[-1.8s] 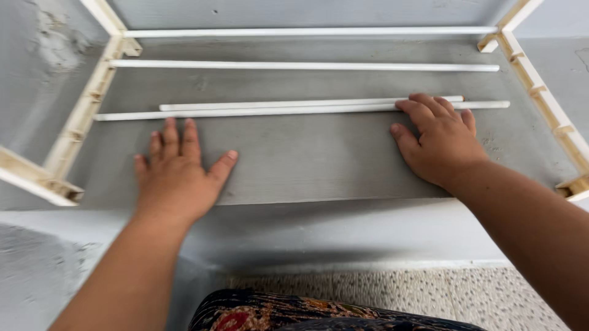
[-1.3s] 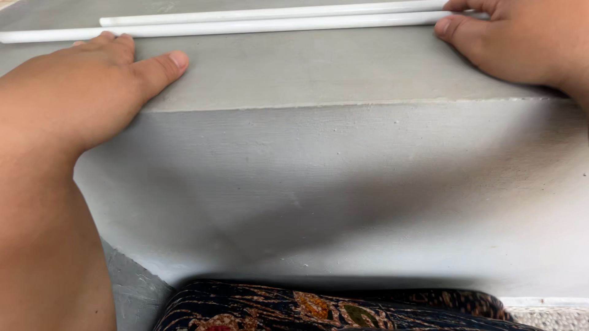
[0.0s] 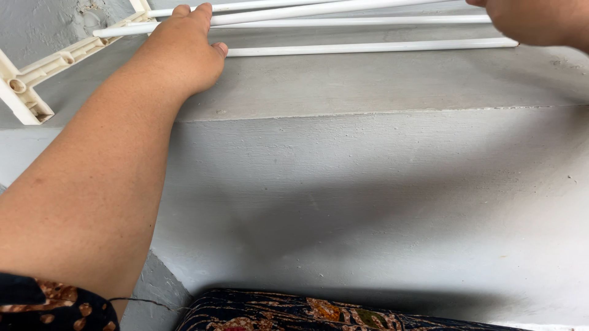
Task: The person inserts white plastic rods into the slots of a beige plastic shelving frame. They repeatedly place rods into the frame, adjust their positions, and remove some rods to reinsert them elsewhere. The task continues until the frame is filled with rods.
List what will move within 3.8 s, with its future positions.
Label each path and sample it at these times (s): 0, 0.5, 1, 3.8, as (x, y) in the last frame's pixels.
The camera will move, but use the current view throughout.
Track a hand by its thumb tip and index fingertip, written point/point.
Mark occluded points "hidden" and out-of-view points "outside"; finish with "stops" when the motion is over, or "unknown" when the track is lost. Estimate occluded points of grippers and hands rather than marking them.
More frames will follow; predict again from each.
long white rod: (299, 11) (292, 21) (292, 12) (364, 0)
left hand: (220, 49)/(204, 5) (221, 58)/(211, 13) (229, 42)/(211, 3) (221, 1)/outside
right hand: (485, 8)/(487, 11) (467, 7)/(461, 10) outside/(480, 21) outside

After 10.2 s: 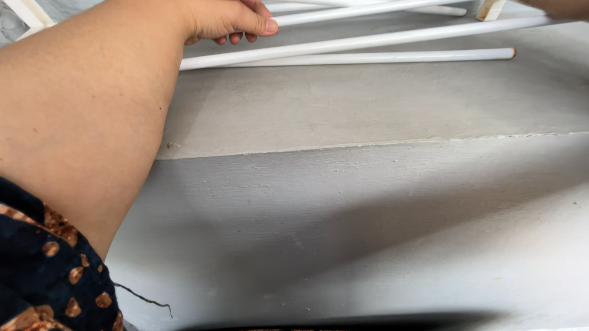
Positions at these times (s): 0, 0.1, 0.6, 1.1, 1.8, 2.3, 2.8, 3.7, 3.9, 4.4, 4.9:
long white rod with smudge: (336, 2) (336, 2) (336, 2) (336, 2) outside hidden hidden (325, 40) (318, 68) (312, 76) (321, 69)
long white rod: (327, 14) (324, 9) outside outside (329, 47) stops
beige plastic shelf side frame: (32, 20) (32, 20) (32, 20) (32, 20) (32, 20) (32, 20) (19, 60) (53, 37) (50, 25) (47, 40) (47, 40)
left hand: (275, 30)/(264, 33) (273, 30)/(262, 34) (269, 6)/(252, 24) outside/(258, 8) outside outside outside outside (13, 61)/outside (206, 87)/(200, 70) (206, 85)/(202, 56)

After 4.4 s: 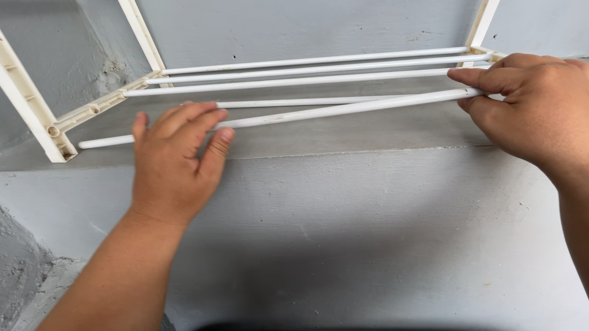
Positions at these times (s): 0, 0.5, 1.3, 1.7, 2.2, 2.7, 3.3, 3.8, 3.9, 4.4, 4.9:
long white rod with smudge: (318, 112) (323, 107) (336, 108) (332, 105) (326, 107) (329, 105) (320, 109) (318, 113) (318, 115) (319, 118) (321, 114)
left hand: (230, 134)/(225, 120) (230, 131)/(225, 108) (220, 143)/(208, 114) (225, 147)/(201, 106) (225, 148)/(199, 110) (228, 145)/(203, 112) (228, 146)/(203, 112) (228, 148)/(203, 115) stops
right hand: (467, 95)/(461, 77) (480, 102)/(472, 92) (487, 90)/(478, 85) (475, 92)/(466, 85) (471, 93)/(464, 89) (474, 89)/(467, 86) (455, 98)/(454, 88) (461, 103)/(459, 93) (460, 105)/(459, 95) (458, 115)/(456, 104) (458, 102)/(454, 93)

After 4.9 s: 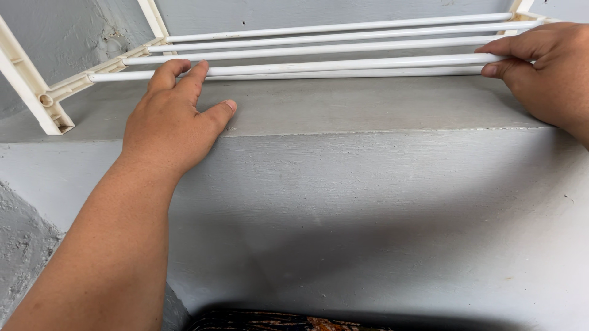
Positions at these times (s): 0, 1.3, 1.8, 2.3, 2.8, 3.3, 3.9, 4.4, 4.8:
short white rod with rusty tip: (342, 74) (342, 74) (342, 74) (342, 74) (362, 92) (370, 105) (358, 108) (319, 105) (317, 106)
long white rod with smudge: (331, 65) (332, 68) (342, 84) stops
beige plastic shelf side frame: (106, 68) (106, 68) (106, 68) (106, 68) (106, 68) (106, 68) (106, 68) (157, 84) (162, 83)
left hand: (226, 106)/(201, 71) (113, 94)/(101, 109) (186, 111)/(161, 123) (214, 121)/(187, 117) (211, 119)/(179, 109) (194, 115)/(150, 102) (98, 115)/(32, 100) (99, 112)/(86, 108) (95, 110)/(85, 105)
right hand: (485, 63)/(482, 53) (483, 68)/(480, 62) (465, 103)/(474, 89) (440, 103)/(455, 83) (460, 111)/(482, 86) (498, 107)/(506, 102) (502, 95)/(494, 98) (465, 94)/(457, 98) (460, 101)/(456, 103)

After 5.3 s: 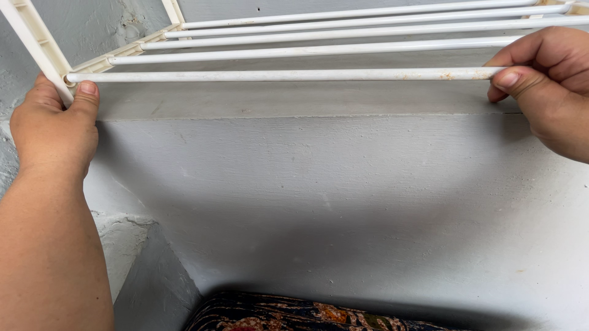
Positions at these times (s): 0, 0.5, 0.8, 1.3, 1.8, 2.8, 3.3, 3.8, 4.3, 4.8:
short white rod with rusty tip: (294, 75) (293, 79) (291, 80) (284, 72) (296, 35) (250, 57) (217, 57) (219, 65) (216, 74) (224, 67)
beige plastic shelf side frame: (125, 52) (120, 52) (115, 53) (109, 56) (104, 52) (77, 54) (64, 54) (63, 58) (56, 62) (57, 54)
left hand: (90, 84)/(82, 78) (89, 83)/(81, 78) (86, 83)/(76, 76) (79, 71)/(62, 81) (76, 70)/(63, 87) (77, 76)/(55, 85) (66, 89)/(56, 89) (72, 93)/(60, 94) stops
right hand: (502, 65)/(496, 69) (500, 73)/(498, 75) (500, 75)/(497, 78) (490, 60)/(488, 65) (498, 6)/(501, 22) (436, 15)/(432, 40) (376, 48)/(384, 35) (381, 54)/(392, 67) (364, 74)/(367, 66) (349, 66)/(359, 52)

